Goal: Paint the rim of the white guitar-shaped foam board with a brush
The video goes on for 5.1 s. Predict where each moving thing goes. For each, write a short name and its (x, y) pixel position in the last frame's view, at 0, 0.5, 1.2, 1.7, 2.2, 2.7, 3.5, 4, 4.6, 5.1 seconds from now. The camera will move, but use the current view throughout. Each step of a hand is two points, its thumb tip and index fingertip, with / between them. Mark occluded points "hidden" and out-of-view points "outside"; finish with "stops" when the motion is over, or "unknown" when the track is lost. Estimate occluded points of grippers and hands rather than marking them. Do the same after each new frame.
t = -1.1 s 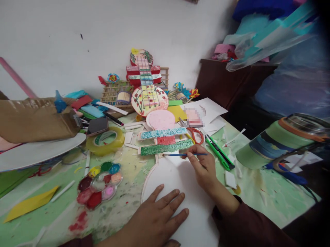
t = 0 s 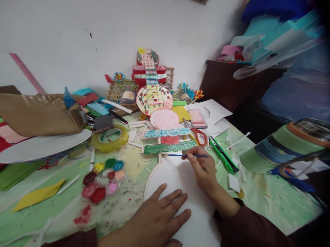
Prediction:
thin blue paintbrush: (187, 156) (191, 155) (191, 156) (191, 156) (193, 155) (190, 157) (194, 156) (197, 154) (208, 152) (216, 149)
left hand: outside/(191, 214) outside/(191, 214) outside/(191, 215) outside/(191, 215) outside/(191, 215) outside/(191, 214) outside/(191, 215) outside/(191, 214) (179, 221)/(188, 212) outside/(194, 214)
right hand: (190, 153)/(185, 159) (194, 152)/(191, 157) (194, 153)/(191, 159) (195, 153)/(191, 159) (195, 152)/(192, 159) (193, 155)/(190, 160) (196, 153)/(193, 160) (199, 152)/(196, 158) (211, 150)/(205, 153) (221, 146)/(217, 148)

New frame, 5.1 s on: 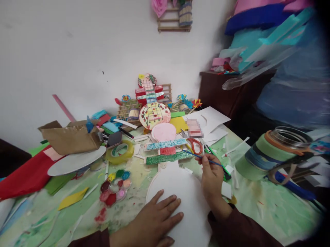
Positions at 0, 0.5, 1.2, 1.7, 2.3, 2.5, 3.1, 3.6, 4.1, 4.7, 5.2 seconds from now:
thin blue paintbrush: (202, 158) (194, 164) (187, 166) (186, 168) (183, 172) (182, 171) (186, 169) (184, 170) stops
left hand: (173, 245)/(184, 216) (181, 216)/(182, 212) (183, 215)/(185, 197) (183, 215)/(184, 190) (184, 229)/(184, 191) stops
right hand: (204, 156)/(203, 157) (195, 162)/(193, 164) (189, 172)/(185, 170) (187, 171)/(186, 171) (187, 173)/(184, 173) (184, 173)/(183, 174) (186, 169)/(186, 170) (187, 169)/(185, 172) (185, 170)/(183, 173) stops

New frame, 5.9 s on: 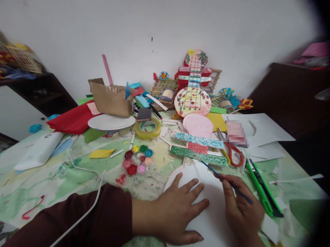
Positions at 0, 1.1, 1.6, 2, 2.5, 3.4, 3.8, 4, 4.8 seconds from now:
thin blue paintbrush: (225, 181) (228, 185) (241, 185) (248, 186) (240, 201) (246, 203) (245, 203) (245, 204) (243, 196)
right hand: (226, 183)/(220, 178) (228, 185)/(224, 182) (240, 187)/(232, 184) (245, 203)/(237, 197) (220, 217)/(230, 201) (224, 216)/(233, 198) (223, 213)/(234, 195) (223, 215)/(232, 197) (219, 212)/(229, 195)

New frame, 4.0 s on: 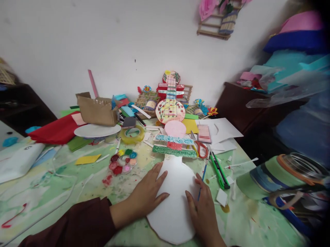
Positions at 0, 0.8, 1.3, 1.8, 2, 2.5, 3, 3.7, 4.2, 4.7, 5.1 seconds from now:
thin blue paintbrush: (203, 180) (203, 176) (203, 179) (203, 178) (201, 178) (202, 178) (202, 177) (199, 165) (192, 166) (190, 168) (192, 172)
small yellow paper piece: (88, 159) (90, 159) (98, 143) (168, 148) (170, 149) (174, 154) (176, 156) (181, 175) (178, 175) (177, 176) (169, 157)
left hand: (165, 193)/(166, 173) (93, 159)/(87, 161) (92, 147)/(97, 143) (164, 151)/(170, 146) (164, 152)/(169, 149) (169, 161)/(176, 161) (170, 163)/(178, 163) (178, 170)/(176, 168) (182, 175)/(178, 172) (179, 174)/(179, 175) (170, 160)/(169, 155)
right hand: (189, 192)/(195, 177) (187, 192)/(195, 178) (189, 190)/(195, 177) (189, 191)/(195, 176) (189, 192)/(196, 176) (189, 192)/(197, 175) (189, 192)/(197, 175) (193, 168)/(195, 168) (177, 174)/(184, 173) (179, 177)/(183, 179) (183, 183)/(184, 175)

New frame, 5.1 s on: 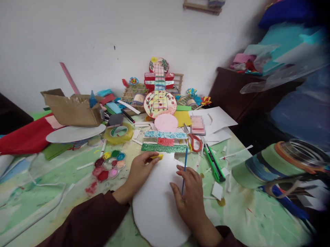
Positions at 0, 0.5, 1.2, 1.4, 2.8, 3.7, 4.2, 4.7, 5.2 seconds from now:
thin blue paintbrush: (185, 170) (179, 171) (180, 170) (180, 170) (183, 170) (207, 172) (207, 170) (200, 170) (198, 167)
small yellow paper piece: (158, 156) (162, 156) (158, 155) (157, 155) (163, 149) (188, 186) (189, 183) (189, 181) (187, 184)
left hand: (160, 159)/(159, 153) (164, 155)/(163, 155) (157, 153)/(157, 157) (156, 153)/(156, 158) (164, 150)/(163, 153) (186, 186)/(185, 186) (186, 186)/(185, 186) (186, 184)/(185, 187) (184, 184)/(188, 183)
right hand: (175, 183)/(175, 175) (171, 191)/(171, 177) (171, 190)/(172, 176) (170, 190)/(172, 175) (172, 191)/(175, 176) (190, 184)/(195, 180) (192, 184)/(191, 188) (188, 185)/(188, 181) (190, 182)/(188, 186)

